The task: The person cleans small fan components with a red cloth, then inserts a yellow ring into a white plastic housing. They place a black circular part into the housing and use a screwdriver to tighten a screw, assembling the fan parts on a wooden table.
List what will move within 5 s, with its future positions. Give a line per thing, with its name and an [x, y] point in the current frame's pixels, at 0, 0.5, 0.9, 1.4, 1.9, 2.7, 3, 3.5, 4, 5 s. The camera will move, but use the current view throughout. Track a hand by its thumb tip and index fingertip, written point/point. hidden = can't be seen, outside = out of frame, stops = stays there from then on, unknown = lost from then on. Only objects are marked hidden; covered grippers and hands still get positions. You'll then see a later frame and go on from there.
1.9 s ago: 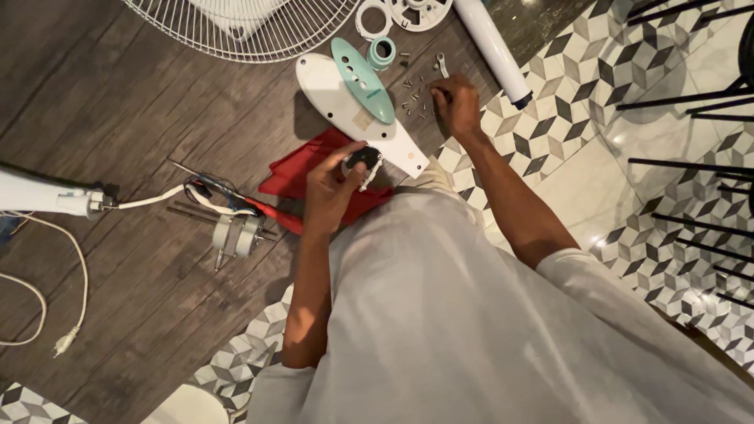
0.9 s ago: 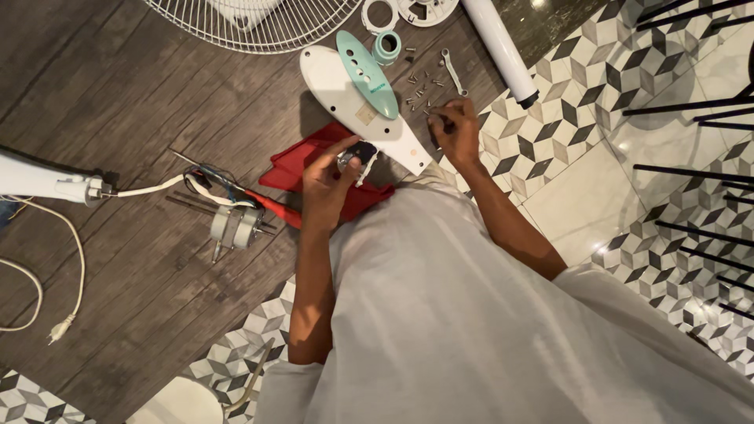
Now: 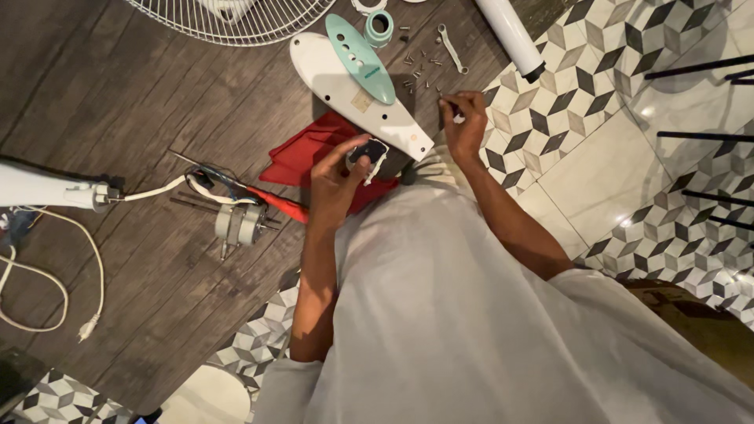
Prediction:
right hand: [442, 103]/[445, 96] [442, 105]/[450, 91] [441, 102]/[448, 93] [437, 82]/[441, 77] [439, 76]/[444, 76] [440, 65]/[443, 54] [446, 95]/[440, 87] [442, 92]/[443, 83] [434, 93]/[431, 85] [410, 94]/[409, 88]

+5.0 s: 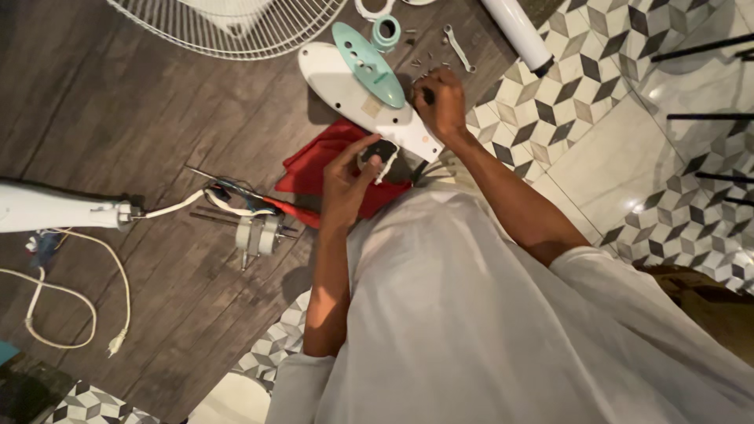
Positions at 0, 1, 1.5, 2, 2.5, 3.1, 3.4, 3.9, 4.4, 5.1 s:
small metal screw: hidden hidden hidden hidden hidden [434, 113] [448, 93] [444, 91] [411, 141] [406, 143]
left hand: [379, 160]/[378, 139] [375, 160]/[373, 139] [376, 161]/[375, 140] [375, 159]/[372, 139] [374, 161]/[372, 139] [392, 156]/[392, 135] stops
right hand: [417, 94]/[417, 88] [440, 113]/[436, 105] [421, 72]/[416, 58] [419, 79]/[399, 63] [426, 69]/[424, 60] [440, 114]/[440, 106] [451, 103]/[453, 91] [448, 92]/[442, 84] [417, 142]/[413, 133] [427, 156]/[409, 146]

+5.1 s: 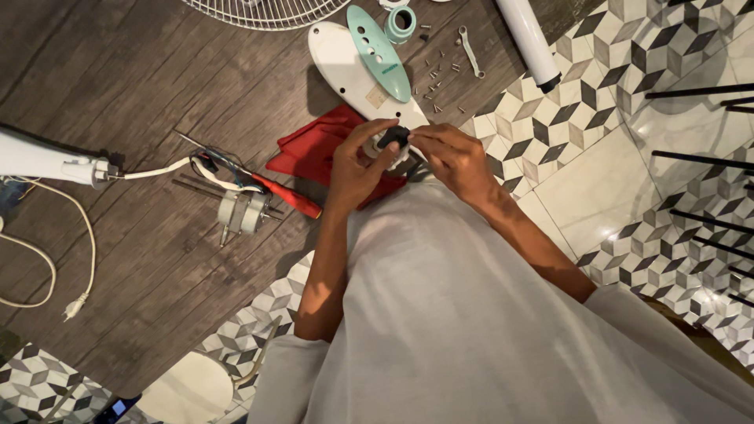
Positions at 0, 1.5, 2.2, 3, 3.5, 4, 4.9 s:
white plastic gear housing with black cover: [394, 141] [377, 159] [361, 152] [364, 150] [364, 151] [359, 156] [358, 157]
small metal screw: [410, 134] [392, 141] [376, 134] [384, 133] [385, 137] [380, 142] [378, 146]
left hand: [396, 148]/[394, 124] [385, 165]/[381, 140] [369, 158]/[361, 131] [370, 156]/[363, 128] [368, 159]/[363, 131] [358, 161]/[356, 134] [359, 162]/[354, 135]
right hand: [429, 150]/[413, 137] [400, 155]/[395, 142] [380, 142]/[383, 131] [389, 142]/[385, 128] [391, 144]/[388, 131] [387, 149]/[378, 135] [384, 147]/[377, 137]

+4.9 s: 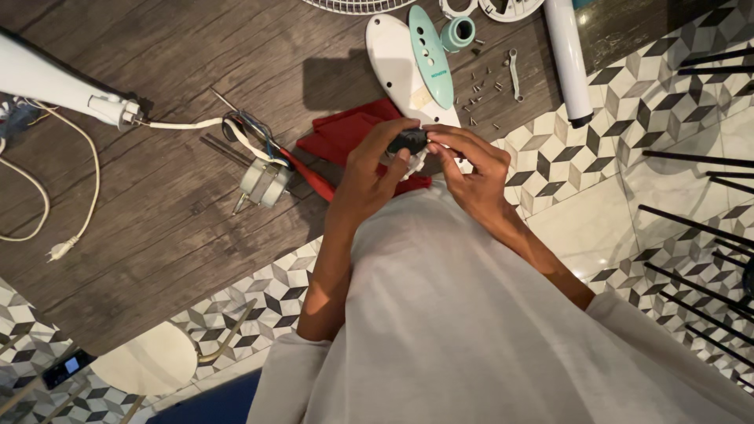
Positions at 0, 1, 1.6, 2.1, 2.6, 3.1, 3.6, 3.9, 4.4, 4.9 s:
right hand: [433, 142]/[431, 131] [434, 142]/[434, 134] [430, 148]/[430, 134] [429, 146]/[430, 131] [431, 148]/[433, 128] [434, 142]/[437, 131] [450, 141]/[450, 128] [443, 147]/[443, 135] [440, 147]/[438, 134] [434, 149]/[432, 133]

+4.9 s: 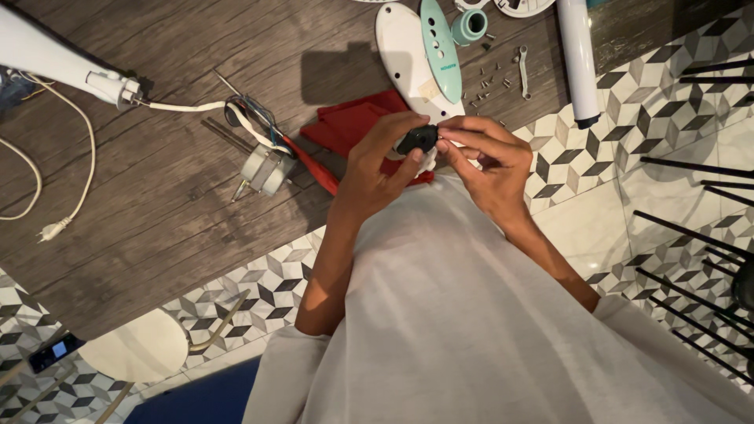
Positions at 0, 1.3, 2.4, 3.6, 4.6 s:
right hand: [442, 145]/[441, 128] [440, 144]/[443, 128] [435, 142]/[436, 132] [454, 115]/[449, 102] [420, 149]/[411, 137]

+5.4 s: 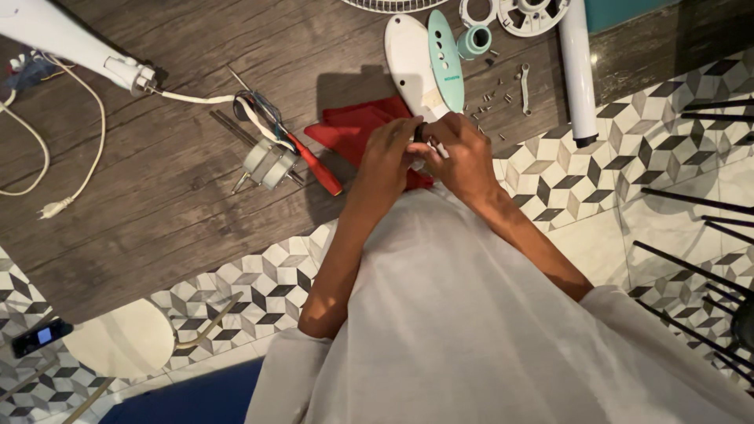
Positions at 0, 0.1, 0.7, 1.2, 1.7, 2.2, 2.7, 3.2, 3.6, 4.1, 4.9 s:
white plastic gear housing with black cover: [419, 140] [420, 139] [430, 133] [438, 131] [453, 126] [454, 128] [452, 124] [449, 122] [451, 123] [447, 121] [423, 132]
left hand: [410, 156]/[416, 120] [410, 156]/[418, 119] [426, 150]/[425, 113] [440, 148]/[434, 111] [459, 141]/[454, 103] [456, 144]/[461, 108] [455, 141]/[455, 102] [459, 140]/[457, 104] [458, 142]/[456, 104] [445, 139]/[449, 96] [422, 145]/[419, 107]
right hand: [411, 147]/[428, 139] [412, 147]/[428, 135] [443, 145]/[439, 137] [445, 135]/[451, 131] [470, 136]/[471, 128] [468, 139]/[470, 133] [461, 138]/[462, 129] [459, 136]/[466, 132] [460, 130]/[463, 129] [457, 140]/[459, 128] [439, 136]/[437, 132]

